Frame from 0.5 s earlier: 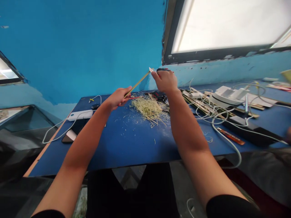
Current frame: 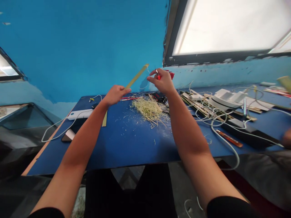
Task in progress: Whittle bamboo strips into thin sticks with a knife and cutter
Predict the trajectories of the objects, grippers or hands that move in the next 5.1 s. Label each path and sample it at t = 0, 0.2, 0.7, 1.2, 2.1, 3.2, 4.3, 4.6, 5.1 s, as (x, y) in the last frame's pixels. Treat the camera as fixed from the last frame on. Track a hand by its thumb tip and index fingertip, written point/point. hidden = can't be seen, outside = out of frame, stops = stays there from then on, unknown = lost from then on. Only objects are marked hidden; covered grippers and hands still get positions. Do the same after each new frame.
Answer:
flat bamboo strip: (134, 81) (135, 80) (131, 77) (129, 76) (133, 76) (128, 80) (131, 73) (136, 80) (130, 92)
red-handled knife: (159, 76) (159, 72) (161, 74) (133, 84) (140, 78) (150, 76) (137, 80) (152, 71) (158, 81)
left hand: (131, 89)/(122, 95) (131, 91)/(123, 96) (129, 90)/(127, 91) (123, 85)/(128, 80) (126, 87)/(131, 85) (122, 86)/(126, 82) (126, 80)/(129, 84) (128, 86)/(132, 90) (125, 93)/(125, 97)
right hand: (145, 77)/(150, 76) (147, 71)/(148, 74) (149, 72)/(151, 75) (129, 82)/(137, 90) (137, 76)/(142, 86) (147, 75)/(149, 83) (134, 78)/(139, 87) (150, 69)/(150, 79) (155, 78)/(157, 86)

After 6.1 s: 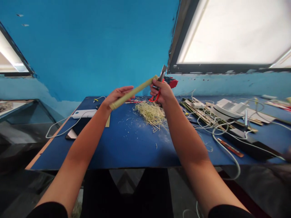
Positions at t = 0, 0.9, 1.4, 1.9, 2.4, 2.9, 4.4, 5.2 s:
red-handled knife: (160, 85) (138, 93) (145, 88) (140, 92) (153, 86) (156, 91) (139, 93) (149, 92)
left hand: (129, 93)/(134, 89) (130, 90)/(133, 94) (135, 90)/(137, 96) (132, 90)/(134, 94) (138, 93)/(138, 100) (134, 97)/(132, 103) (133, 93)/(133, 97) (133, 97)/(126, 101)
right hand: (148, 79)/(153, 83) (134, 91)/(140, 98) (141, 84)/(148, 93) (136, 90)/(143, 98) (150, 83)/(154, 93) (152, 89)/(156, 95) (137, 93)/(140, 96) (147, 90)/(148, 96)

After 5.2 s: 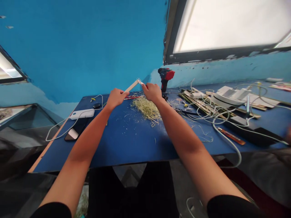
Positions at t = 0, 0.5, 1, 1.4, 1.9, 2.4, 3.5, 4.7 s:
flat bamboo strip: (126, 91) (125, 92) (127, 94) (124, 93) (122, 92) (125, 90) (131, 81) (132, 77)
red-handled knife: (145, 86) (149, 84) (151, 81) (145, 92) (151, 93) (153, 96) hidden (140, 79)
left hand: (129, 93)/(121, 98) (128, 91)/(123, 100) (130, 94)/(125, 102) (127, 90)/(126, 97) (124, 87)/(125, 94) (126, 89)/(126, 91) (128, 83)/(131, 90) (128, 80)/(129, 90)
right hand: (142, 84)/(144, 91) (140, 83)/(142, 85) (142, 82)/(141, 84) (140, 100)/(145, 96) (152, 99)/(151, 98) (153, 104)/(153, 101) unknown

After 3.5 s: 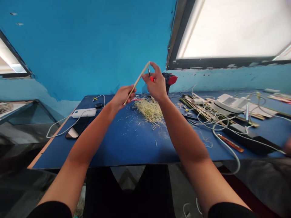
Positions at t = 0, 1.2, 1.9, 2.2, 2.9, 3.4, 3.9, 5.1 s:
red-handled knife: hidden (145, 81) (150, 79) (158, 75) (169, 80) (142, 85) (143, 85) (155, 85)

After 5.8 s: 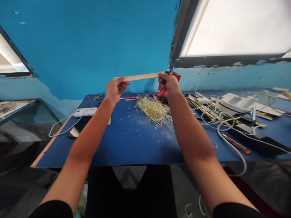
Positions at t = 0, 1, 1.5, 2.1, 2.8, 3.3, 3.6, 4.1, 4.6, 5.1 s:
flat bamboo strip: (138, 77) (134, 75) (136, 75) (139, 80) (143, 87) (139, 86) (139, 86) (141, 90) (137, 87) (133, 82)
red-handled knife: (166, 84) (136, 90) (138, 89) (147, 86) (161, 78) (148, 87) (149, 87) (163, 83) (170, 84) (147, 86)
left hand: (124, 77)/(125, 79) (127, 81)/(131, 86) (128, 81)/(130, 86) (131, 84)/(133, 89) (137, 88)/(139, 94) (137, 88)/(140, 93) (136, 89)/(139, 94) (139, 92)/(140, 98) (130, 91)/(131, 96) (133, 91)/(135, 90)
right hand: (157, 72)/(161, 78) (133, 88)/(139, 95) (135, 88)/(141, 94) (142, 84)/(148, 92) (157, 78)/(159, 88) (145, 85)/(150, 93) (146, 84)/(151, 93) (161, 81)/(162, 90) (166, 82)/(169, 91) (144, 86)/(149, 91)

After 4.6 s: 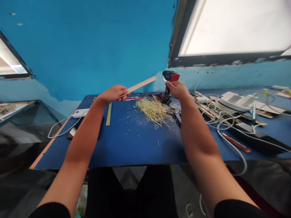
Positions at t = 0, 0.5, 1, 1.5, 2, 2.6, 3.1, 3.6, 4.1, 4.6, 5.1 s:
flat bamboo strip: (135, 87) (131, 82) (134, 85) (137, 93) (134, 90) (138, 96) (134, 95) (137, 91) (137, 94) (130, 95) (128, 94)
red-handled knife: (169, 84) (145, 86) (138, 90) (153, 85) (141, 91) (156, 88) (146, 91) (163, 90) (157, 82) (145, 84) (140, 88)
left hand: (128, 92)/(129, 97) (132, 91)/(133, 90) (132, 89)/(133, 95) (134, 95)/(135, 101) (132, 92)/(132, 99) (134, 98)/(136, 103) (131, 98)/(134, 103) (132, 95)/(133, 101) (135, 101)/(137, 99) (132, 90)/(134, 92) (132, 88)/(133, 95)
right hand: (164, 82)/(167, 91) (142, 86)/(147, 91) (135, 88)/(142, 93) (147, 83)/(151, 90) (138, 89)/(143, 95) (151, 85)/(154, 93) (144, 90)/(148, 97) (158, 87)/(160, 95) (150, 76)/(150, 76) (140, 83)/(140, 83) (137, 87)/(142, 91)

